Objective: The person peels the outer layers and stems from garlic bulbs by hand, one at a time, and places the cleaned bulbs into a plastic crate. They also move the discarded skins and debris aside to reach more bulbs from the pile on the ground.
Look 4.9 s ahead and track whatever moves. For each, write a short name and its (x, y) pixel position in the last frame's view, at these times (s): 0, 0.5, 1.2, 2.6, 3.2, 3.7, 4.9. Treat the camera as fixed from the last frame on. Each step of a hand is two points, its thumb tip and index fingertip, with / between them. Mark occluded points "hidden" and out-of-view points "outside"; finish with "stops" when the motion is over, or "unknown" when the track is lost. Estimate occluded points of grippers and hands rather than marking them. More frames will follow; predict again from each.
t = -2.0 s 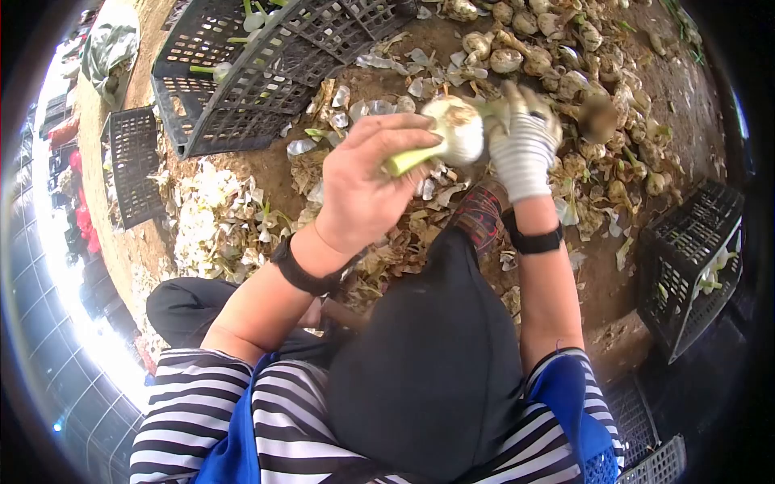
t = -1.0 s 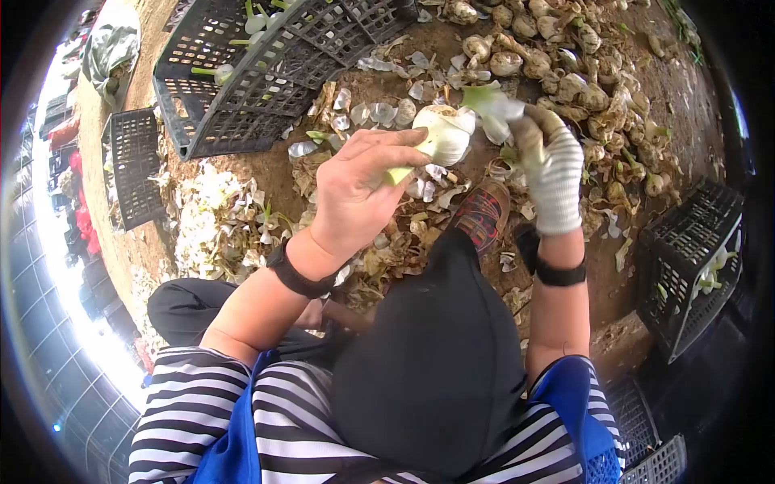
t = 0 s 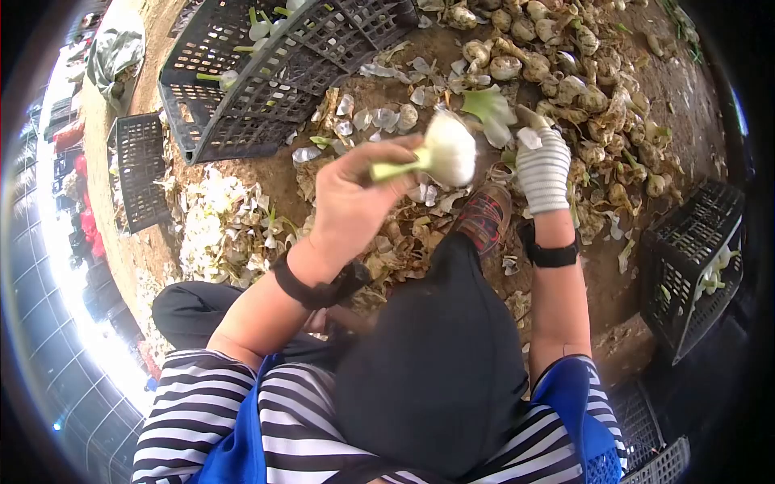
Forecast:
large garlic bulb with green stem: (446, 151) (481, 164) (467, 143) (728, 282) hidden hidden hidden
garlic bulb with green stem: hidden hidden hidden hidden hidden (493, 166) (536, 151)
left hand: (415, 183)/(415, 166) (445, 171)/(453, 124) (426, 134)/(427, 131) (422, 140)/(424, 121) (518, 183)/(503, 121) (501, 200)/(501, 139) (547, 177)/(529, 135)
right hand: (522, 128)/(521, 119) (472, 174)/(477, 128) (486, 170)/(485, 144) (725, 283)/(723, 263) (584, 150)/(578, 149) (514, 140)/(528, 93) (557, 143)/(546, 132)

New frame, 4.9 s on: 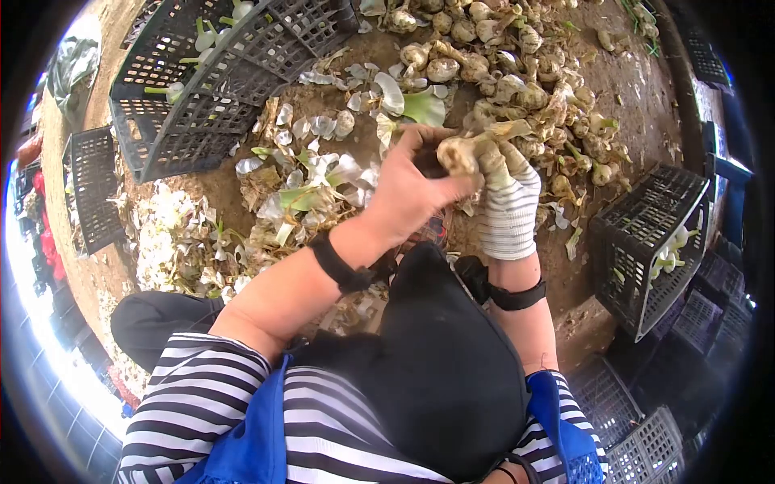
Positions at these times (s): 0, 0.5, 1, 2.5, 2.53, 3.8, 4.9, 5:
garlic bulb with green stem: (463, 154) (465, 161) (432, 173) (426, 156) (426, 158) (444, 161) (360, 102) (217, 31)
left hand: (474, 178)/(457, 138) (456, 163)/(452, 136) (432, 186)/(440, 143) (437, 184)/(430, 130) (436, 184)/(431, 130) (437, 171)/(447, 141) (337, 116)/(351, 109) (168, 87)/(248, 38)
right hand: (484, 145)/(474, 134) (502, 159)/(492, 150) (523, 139)/(522, 128) (467, 155)/(450, 147) (462, 158)/(450, 150) (484, 162)/(474, 156) (426, 169)/(424, 168) (446, 163)/(450, 156)

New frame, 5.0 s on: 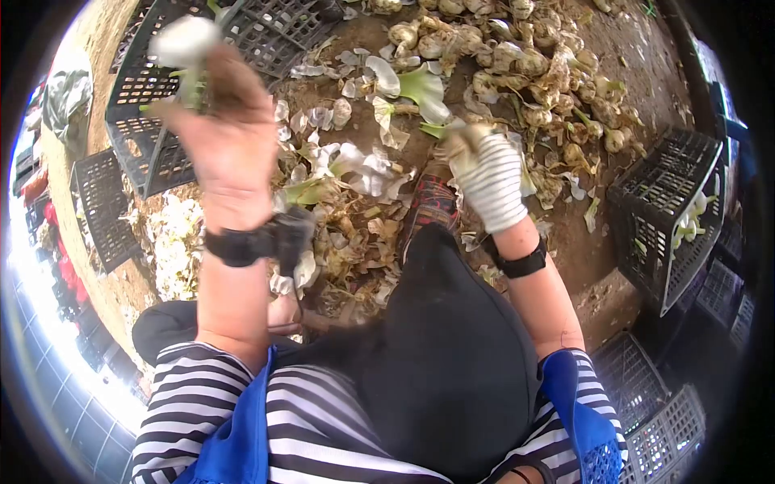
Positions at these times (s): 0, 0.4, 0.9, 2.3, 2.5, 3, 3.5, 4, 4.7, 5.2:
garlic bulb with green stem: hidden (468, 130) (423, 151) (435, 131) (440, 136) (422, 131) (415, 126) (432, 118) (419, 125) (372, 96)
left hand: (148, 104)/(217, 43) (442, 164)/(417, 97) (427, 180)/(435, 131) (435, 130)/(433, 131) (425, 137)/(427, 123) (412, 146)/(415, 105) (403, 127)/(421, 98) (415, 129)/(416, 100) (412, 146)/(428, 100) (337, 99)/(350, 69)
right hand: (446, 140)/(451, 132) (486, 109)/(472, 109) (437, 137)/(438, 78) (459, 123)/(455, 116) (471, 124)/(464, 116) (493, 106)/(500, 80) (460, 128)/(456, 129) (439, 131)/(446, 103) (474, 114)/(468, 92) (424, 154)/(420, 146)

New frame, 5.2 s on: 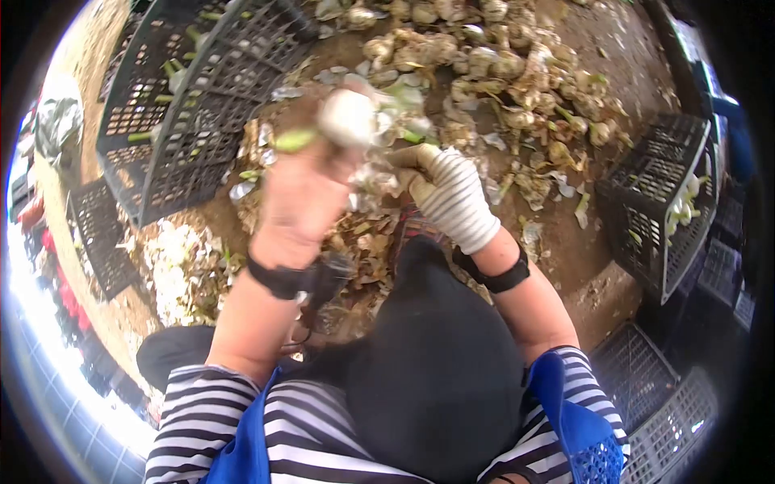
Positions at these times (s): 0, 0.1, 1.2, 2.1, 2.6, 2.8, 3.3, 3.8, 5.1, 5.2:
garlic bulb with green stem: (345, 119) (234, 93) hidden hidden hidden hidden hidden hidden hidden hidden
garlic bulb with green stem: hidden hidden (376, 168) (387, 151) (401, 151) (386, 160) (387, 174) (359, 137) (128, 92) (162, 120)
small garlic bulb with thin stem: hidden hidden hidden hidden hidden hidden hidden hidden (484, 133) (460, 130)
left hand: (310, 125)/(321, 94) (210, 112)/(246, 69) (403, 200)/(387, 138) (414, 163)/(397, 134) (412, 148)/(396, 128) (407, 158)/(391, 126) (370, 138)/(396, 141) (336, 126)/(363, 119) (200, 116)/(262, 79) (302, 124)/(340, 118)
right hand: (403, 170)/(399, 162) (438, 151)/(440, 147) (415, 139)/(407, 88) (446, 124)/(437, 99) (435, 149)/(438, 141) (439, 152)/(425, 148) (471, 128)/(439, 121) (429, 153)/(448, 95) (486, 128)/(496, 105) (459, 148)/(452, 126)

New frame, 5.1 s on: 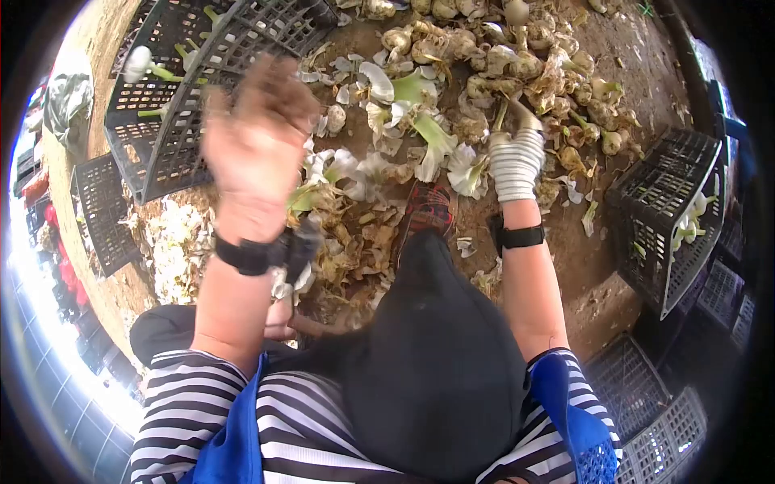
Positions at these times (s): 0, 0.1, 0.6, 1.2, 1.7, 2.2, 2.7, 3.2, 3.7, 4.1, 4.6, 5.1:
garlic bulb with green stem: (140, 63) (174, 90) stops
small garlic bulb with thin stem: (498, 131) (473, 126) (392, 147) (405, 160) (406, 157) (409, 157) (409, 161) (406, 170) (409, 163) (404, 143) (421, 135) (409, 158)
left hand: (212, 91)/(277, 58) (315, 105)/(354, 103) (411, 180)/(403, 121) (420, 186)/(419, 135) (394, 139)/(421, 154) (426, 183)/(410, 133) (386, 137)/(413, 139) (392, 146)/(416, 155) (420, 181)/(410, 146) (408, 158)/(406, 130) (400, 139)/(400, 114) (403, 172)/(415, 129)
right hand: (499, 127)/(511, 104) (471, 144)/(466, 121) (495, 111)/(498, 73) (425, 173)/(408, 129) (441, 153)/(419, 116) (434, 152)/(427, 154) (462, 120)/(485, 70) (432, 167)/(410, 128) (430, 173)/(409, 131) (475, 135)/(472, 104) (454, 140)/(444, 134) (485, 122)/(479, 116)

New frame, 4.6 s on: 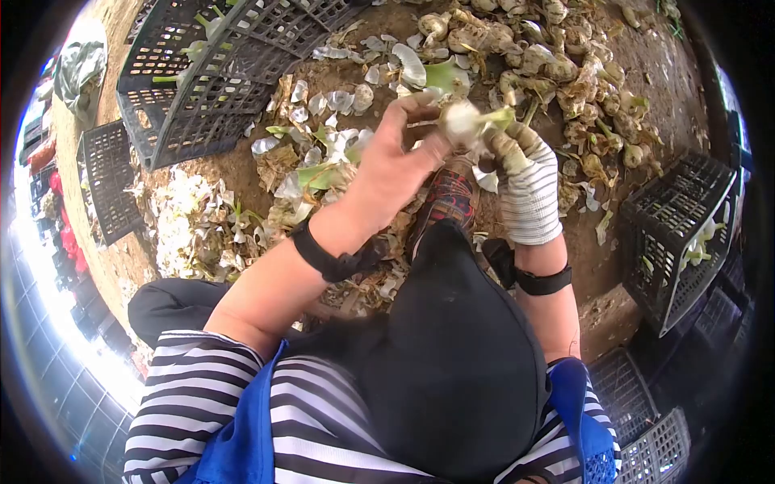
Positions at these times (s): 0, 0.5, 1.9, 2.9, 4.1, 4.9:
small garlic bulb with thin stem: (461, 123) (450, 145) (449, 156) (476, 159) (490, 187) (507, 190)
left hand: (442, 125)/(441, 100) (445, 159)/(457, 116) (454, 172)/(479, 132) (450, 154)/(453, 144) (463, 185)/(465, 176) (477, 191)/(484, 180)
right hand: (494, 133)/(483, 126) (521, 119)/(514, 112) (463, 160)/(454, 159) (483, 176)/(475, 142) (506, 204)/(476, 164) (525, 203)/(495, 166)

